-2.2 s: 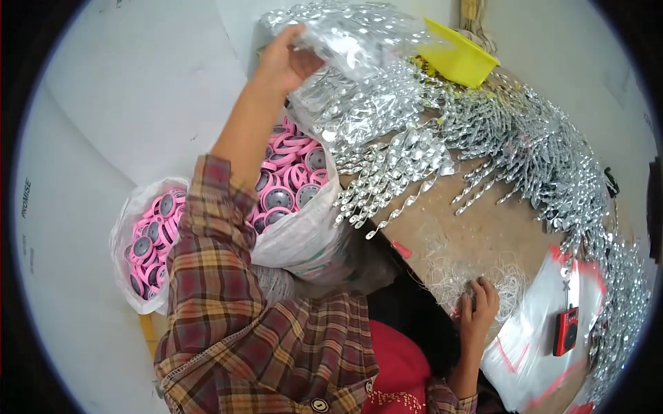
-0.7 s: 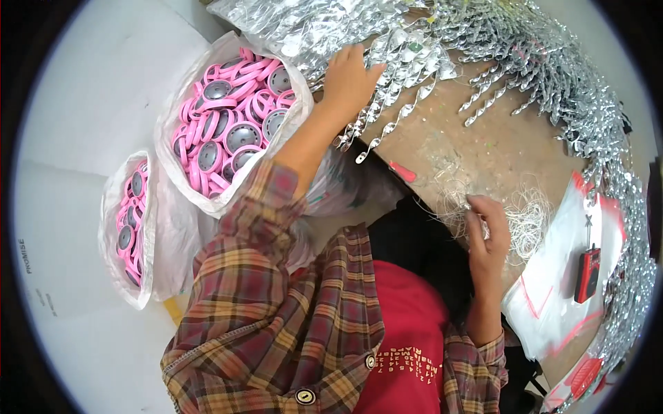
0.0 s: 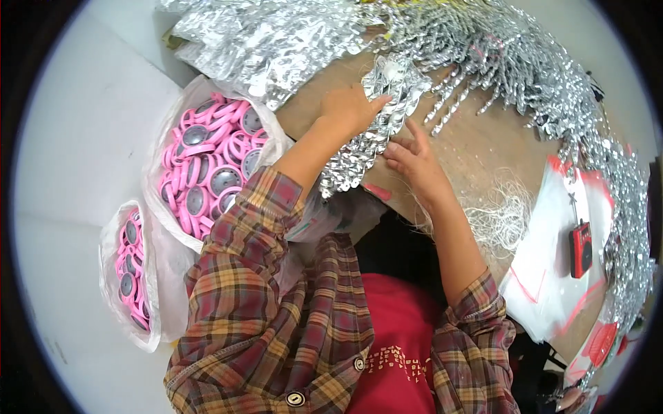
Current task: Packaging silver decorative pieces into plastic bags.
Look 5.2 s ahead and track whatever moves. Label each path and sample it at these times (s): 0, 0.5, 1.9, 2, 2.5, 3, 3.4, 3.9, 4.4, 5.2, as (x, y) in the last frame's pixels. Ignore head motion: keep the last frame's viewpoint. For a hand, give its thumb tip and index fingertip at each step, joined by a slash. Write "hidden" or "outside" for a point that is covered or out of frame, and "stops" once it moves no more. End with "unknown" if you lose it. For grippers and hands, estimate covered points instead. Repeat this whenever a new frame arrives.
bunch of silver spiral strips: (375, 119) (394, 161) (392, 146) (392, 145) (393, 145) (391, 140) (390, 138) (392, 135) (390, 131) (397, 153)
left hand: (381, 101)/(351, 84) (394, 146)/(367, 116) (370, 173)/(370, 138) (370, 172)/(370, 138) (357, 167)/(362, 134) (350, 162)/(357, 133) (345, 160)/(354, 131) (363, 171)/(358, 137) (354, 163)/(354, 134) (351, 158)/(350, 132)
right hand: (390, 143)/(405, 123) (425, 195)/(424, 165) (417, 178)/(405, 171) (420, 179)/(408, 173) (442, 199)/(433, 193) (412, 174)/(396, 166) (413, 167)/(396, 156) (410, 163)/(399, 152) (401, 161)/(387, 153) (469, 221)/(455, 212)

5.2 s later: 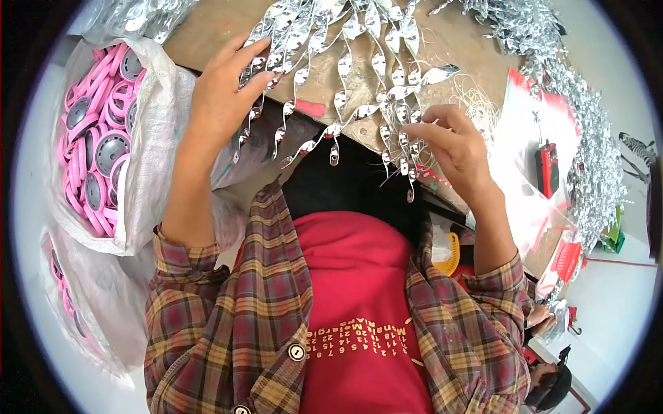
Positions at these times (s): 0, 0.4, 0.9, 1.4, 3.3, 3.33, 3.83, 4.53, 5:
bunch of silver spiral strips: (331, 57) (329, 51) (322, 40) (314, 30) (313, 25) (316, 22) (321, 24) (319, 40) (322, 41)
left hand: (266, 72)/(263, 41) (265, 73)/(261, 41) (267, 73)/(264, 41) (269, 72)/(265, 42) (251, 108)/(260, 72) (245, 107)/(257, 71) (272, 119)/(278, 80) (307, 124)/(306, 101) (304, 107)/(312, 80)
right hand: (432, 138)/(415, 128) (423, 127)/(402, 115) (417, 102)/(391, 94) (360, 55)/(338, 47) (351, 44)/(330, 44) (351, 42)/(330, 43) (381, 66)/(361, 64) (367, 47)/(349, 35) (366, 51)/(348, 39)

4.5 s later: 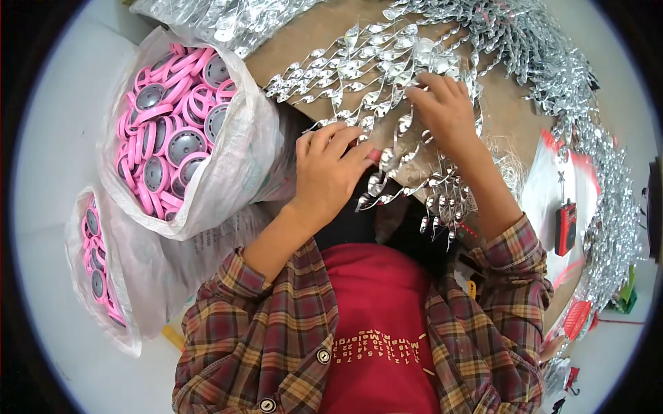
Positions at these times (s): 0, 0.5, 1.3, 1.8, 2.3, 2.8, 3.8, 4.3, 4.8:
bunch of silver spiral strips: (385, 93) (389, 96) (394, 94) (393, 90) (399, 105) (409, 106) (402, 102) (410, 105) (421, 128)
left hand: (366, 165)/(369, 145) (367, 150)/(377, 130) (355, 140)/(357, 128) (360, 139)/(363, 120) (350, 129)/(355, 102) (392, 150)/(398, 127) (327, 84)/(327, 70) (341, 85)/(333, 68) (352, 103)/(357, 82)
right hand: (423, 105)/(410, 92) (422, 109)/(410, 97) (456, 106)/(437, 91) (409, 108)/(401, 102) (426, 115)/(413, 106) (421, 117)/(400, 106) (411, 109)/(392, 95) (415, 110)/(395, 95) (466, 200)/(477, 177)

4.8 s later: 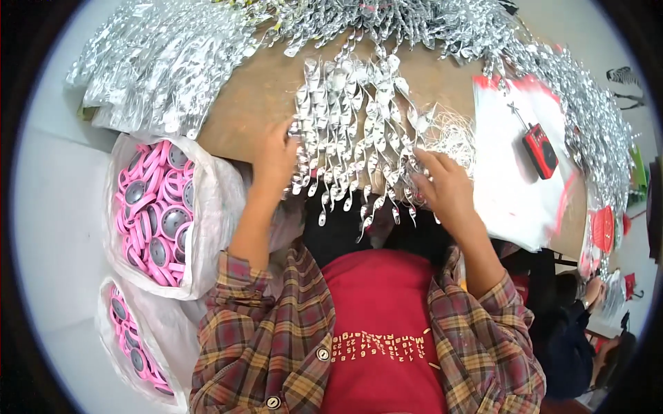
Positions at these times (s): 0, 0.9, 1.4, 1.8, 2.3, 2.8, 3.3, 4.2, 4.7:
bunch of silver spiral strips: (352, 135) (371, 137) (391, 144) (400, 142) (406, 136) (395, 137) (399, 150) (382, 142) (385, 143)
left hand: (292, 140)/(290, 121) (366, 158)/(350, 129) (386, 159)/(368, 122) (390, 164)/(372, 124) (392, 164)/(375, 121) (391, 161)/(403, 137) (403, 144)/(407, 116) (407, 176)/(401, 121) (406, 174)/(399, 119)
right hand: (419, 175)/(419, 150) (385, 163)/(396, 132) (407, 170)/(425, 141) (439, 92)/(439, 73) (458, 67)/(441, 65) (395, 153)/(404, 119) (405, 136)/(415, 114) (439, 179)/(446, 150) (456, 153)/(459, 130)

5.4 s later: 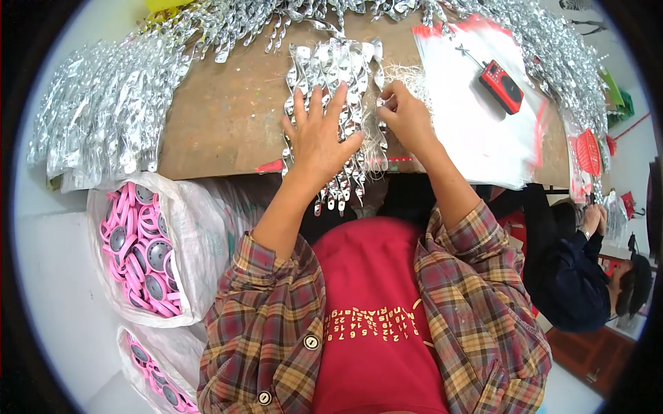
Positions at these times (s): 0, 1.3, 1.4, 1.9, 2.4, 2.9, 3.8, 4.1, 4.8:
bunch of silver spiral strips: (331, 116) (320, 113) (318, 113) (318, 115) (313, 114) (298, 123) (292, 123) (289, 126) (291, 134)
tangle of white strings: (402, 98) (397, 101) (397, 98) (400, 104) (398, 101) (398, 101) (401, 98) (406, 72) (406, 72)
left hand: (357, 135)/(339, 85) (346, 126)/(323, 78) (339, 124)/(317, 77) (354, 120)/(321, 75) (327, 118)/(309, 75) (360, 113)/(359, 87) (335, 104)/(333, 79) (334, 102)/(332, 77) (340, 98)/(338, 74)
right hand: (382, 108)/(388, 99) (390, 142)/(380, 124) (403, 127)/(394, 109) (375, 159)/(359, 144) (375, 168)/(366, 137) (366, 176)/(352, 144) (376, 125)/(370, 96) (364, 149)/(356, 117) (393, 99)/(391, 74)

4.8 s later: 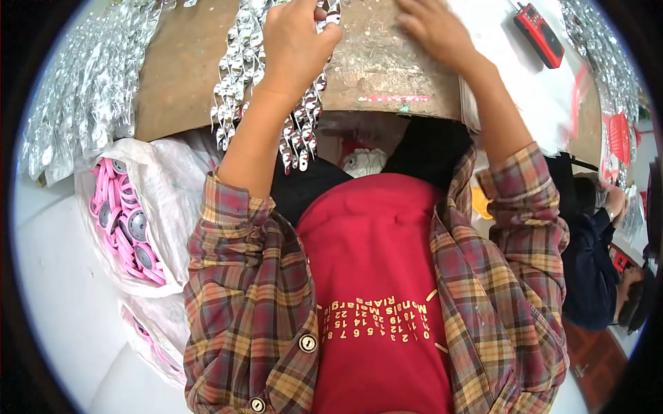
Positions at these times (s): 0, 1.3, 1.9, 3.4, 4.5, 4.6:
bunch of silver spiral strips: (269, 72) (304, 56) (335, 52) (324, 49) stops
left hand: (329, 25)/outside (276, 60)/(249, 39) (324, 83)/(295, 44) (413, 91)/(414, 40) outside outside
right hand: (400, 26)/outside (333, 107)/(328, 55) (371, 100)/(368, 54) outside (493, 57)/(481, 40) (503, 52)/(494, 36)

